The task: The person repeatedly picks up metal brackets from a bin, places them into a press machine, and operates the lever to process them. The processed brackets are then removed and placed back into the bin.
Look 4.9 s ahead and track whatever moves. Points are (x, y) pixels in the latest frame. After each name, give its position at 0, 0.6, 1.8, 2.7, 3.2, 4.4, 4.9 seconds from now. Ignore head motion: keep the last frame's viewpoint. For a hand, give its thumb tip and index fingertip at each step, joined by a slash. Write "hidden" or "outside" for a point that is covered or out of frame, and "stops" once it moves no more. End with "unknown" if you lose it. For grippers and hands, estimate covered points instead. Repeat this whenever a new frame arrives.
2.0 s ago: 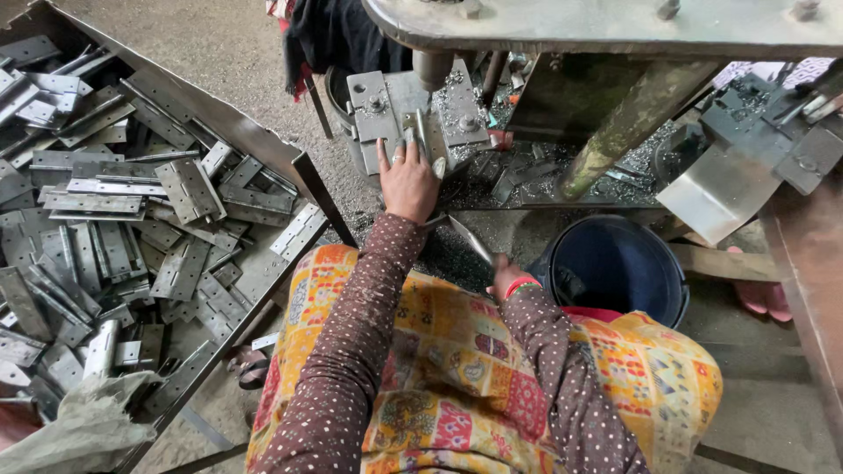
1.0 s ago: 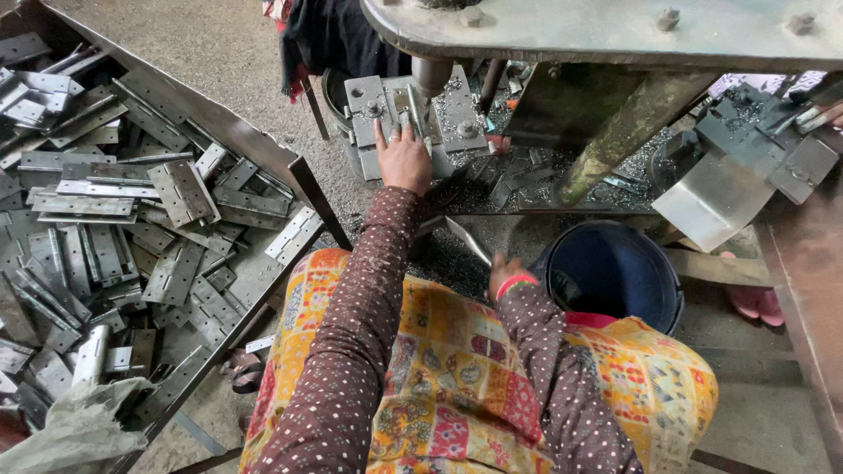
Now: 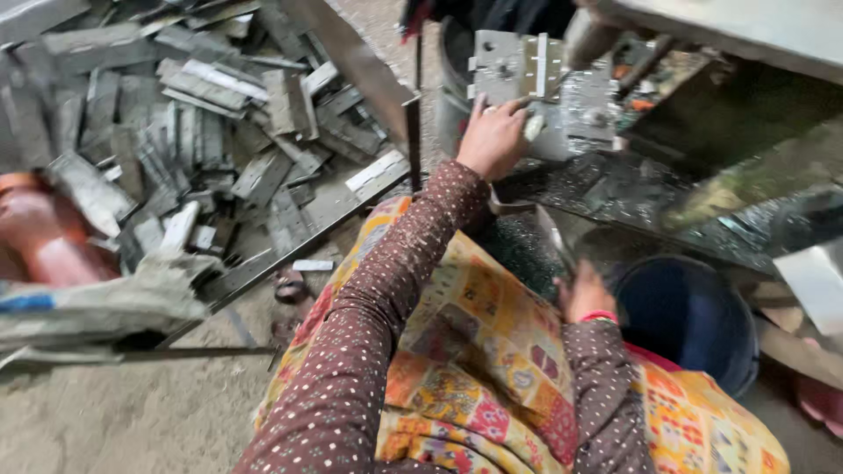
steel hinge bracket: (290, 103) (286, 97) (570, 139) (553, 125) (545, 102) (546, 79) (552, 81)
left hand: (512, 129)/(520, 113) (292, 124)/(270, 108) (557, 177)/(567, 160) (540, 155)/(536, 138) (534, 133)/(531, 117) (529, 117)/(528, 111) (530, 128)/(530, 124)
right hand: (557, 279)/(581, 265) (579, 258)/(593, 250) (569, 268)/(586, 256) (562, 285)/(579, 278) (560, 282)/(583, 270) (560, 285)/(588, 264) (565, 276)/(589, 260)

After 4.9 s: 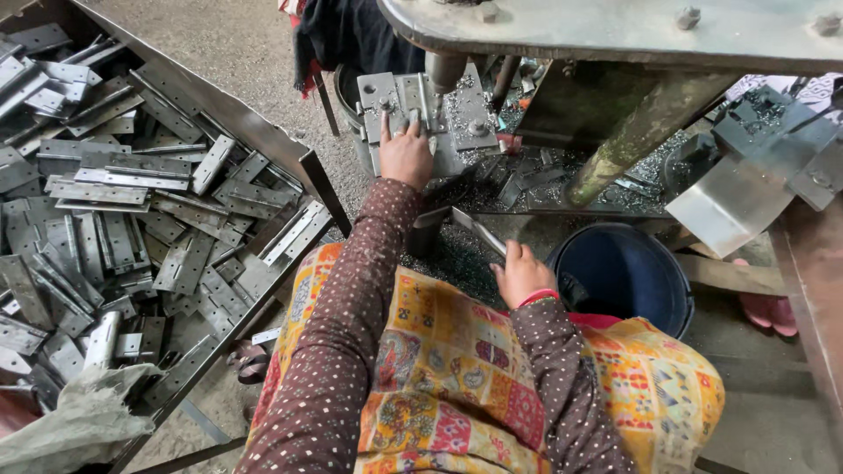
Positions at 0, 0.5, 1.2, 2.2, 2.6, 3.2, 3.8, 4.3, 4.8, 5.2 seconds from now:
steel hinge bracket: (421, 103) (435, 145) (417, 153) (421, 128) (416, 122) (414, 120) (417, 104) (418, 94) (421, 79) (422, 86)
left hand: (422, 146)/(423, 142) (443, 175)/(445, 161) (413, 179)/(406, 153) (429, 156)/(423, 137) (422, 153)/(415, 139) (422, 151)/(418, 135) (421, 143)/(419, 128) (419, 135)/(419, 135) (425, 129)/(425, 138) (285, 174)/(273, 162)
right hand: (495, 269)/(511, 248) (494, 259)/(507, 247) (497, 259)/(508, 243) (493, 282)/(512, 260) (487, 273)/(507, 250) (483, 278)/(506, 251) (487, 279)/(509, 252) (488, 287)/(510, 258) (488, 287)/(510, 259) (495, 259)/(508, 240)

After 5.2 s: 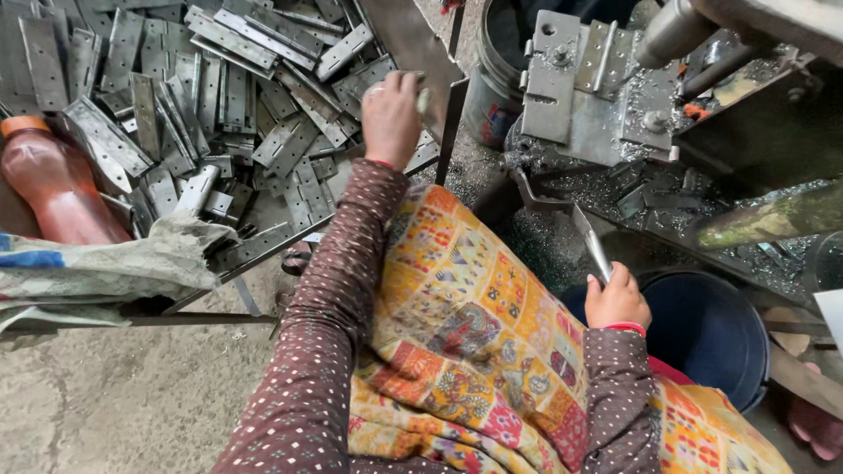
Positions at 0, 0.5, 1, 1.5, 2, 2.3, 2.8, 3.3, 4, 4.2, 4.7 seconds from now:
metal press lever handle: (591, 245) (595, 241) (594, 241) (594, 242) (594, 241) (585, 244) (573, 253) (584, 246) (573, 255) stops
steel hinge bracket: (419, 153) (405, 148) (590, 81) (615, 132) (617, 123) (628, 118) (616, 118) (608, 103) (612, 101) (616, 96) (625, 84)
left hand: (421, 99)/(414, 81) (375, 136)/(378, 119) (545, 103)/(558, 60) (579, 167)/(585, 138) (579, 166)/(584, 142) (588, 161)/(590, 144) (586, 153)/(587, 136) (588, 138)/(581, 126) (584, 141)/(586, 124) (582, 148)/(586, 127) (592, 128)/(591, 116)
right hand: (591, 277)/(616, 264) (594, 274)/(615, 263) (591, 278)/(617, 264) (601, 279)/(622, 266) (601, 281)/(621, 267) (585, 290)/(605, 280) (568, 299)/(597, 275) (588, 290)/(613, 279) (570, 297)/(597, 273) (567, 305)/(597, 276) (562, 305)/(596, 283)

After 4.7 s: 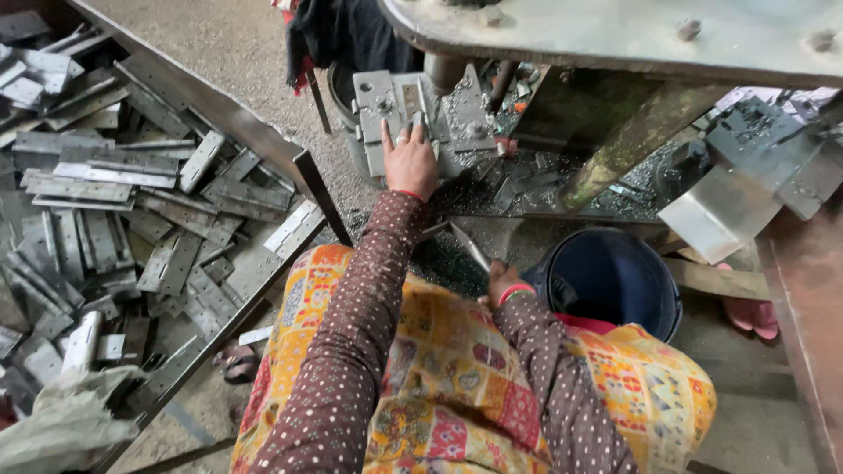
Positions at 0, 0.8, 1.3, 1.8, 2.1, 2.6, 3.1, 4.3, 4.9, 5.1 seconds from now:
metal press lever handle: (472, 248) (474, 241) (472, 247) (475, 231) stops
steel hinge bracket: (420, 105) (420, 93) (418, 90) (445, 169) (430, 123) (414, 142) (430, 146) (417, 118) (418, 103) (413, 93)
left hand: (424, 144)/(422, 134) (417, 131)/(416, 139) (416, 128)/(418, 134) (441, 197)/(440, 179) (439, 156)/(439, 151) (397, 153)/(387, 131) (421, 168)/(422, 151) (420, 152)/(422, 148) (419, 148)/(419, 148) (411, 128)/(412, 125)
right hand: (476, 296)/(496, 265) (482, 292)/(503, 262) (481, 296)/(500, 267) (489, 267)/(506, 248) (487, 264)/(502, 248) (486, 266)/(504, 248) (485, 265)/(505, 246) (483, 274)/(503, 250) (488, 279)/(504, 252) (483, 283)/(502, 254)

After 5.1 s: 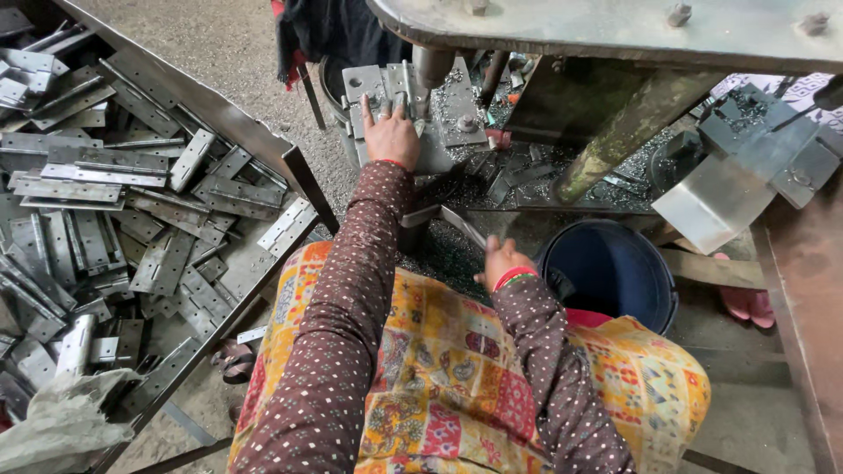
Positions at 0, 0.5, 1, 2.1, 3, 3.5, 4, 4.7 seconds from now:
metal press lever handle: (465, 229) (471, 227) (479, 222) (467, 225) (466, 230) (463, 243) stops
steel hinge bracket: (241, 199) (241, 199) (255, 181) (421, 150) (415, 135) (409, 122) (409, 111) (404, 96)
left hand: (403, 123)/(404, 121) (352, 158)/(348, 138) (255, 180)/(265, 166) (425, 187)/(414, 157) (417, 162)/(415, 143) (415, 158)/(412, 148) (412, 143)/(411, 134) (409, 134)/(409, 131)
right hand: (477, 278)/(496, 249) (484, 264)/(500, 244) (492, 248)/(508, 236) (485, 258)/(501, 246) (479, 272)/(498, 247) (474, 294)/(493, 266) (475, 278)/(494, 259) (474, 294)/(494, 265)

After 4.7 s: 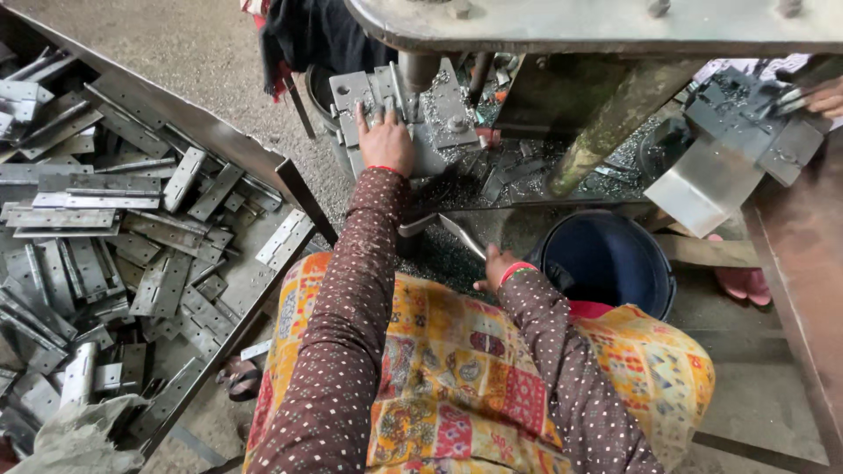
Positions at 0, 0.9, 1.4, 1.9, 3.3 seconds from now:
metal press lever handle: (464, 237) (463, 218) (458, 215) (462, 215) (461, 234)
steel hinge bracket: (394, 92) (395, 97) (415, 133) (380, 135) (400, 112)
left hand: (402, 130)/(401, 127) (402, 135)/(400, 130) (429, 163)/(427, 154) (381, 144)/(361, 124) (406, 151)/(399, 136)
right hand: (477, 289)/(495, 257) (477, 259)/(496, 238) (484, 241)/(494, 227) (479, 248)/(494, 233) (471, 291)/(486, 253)

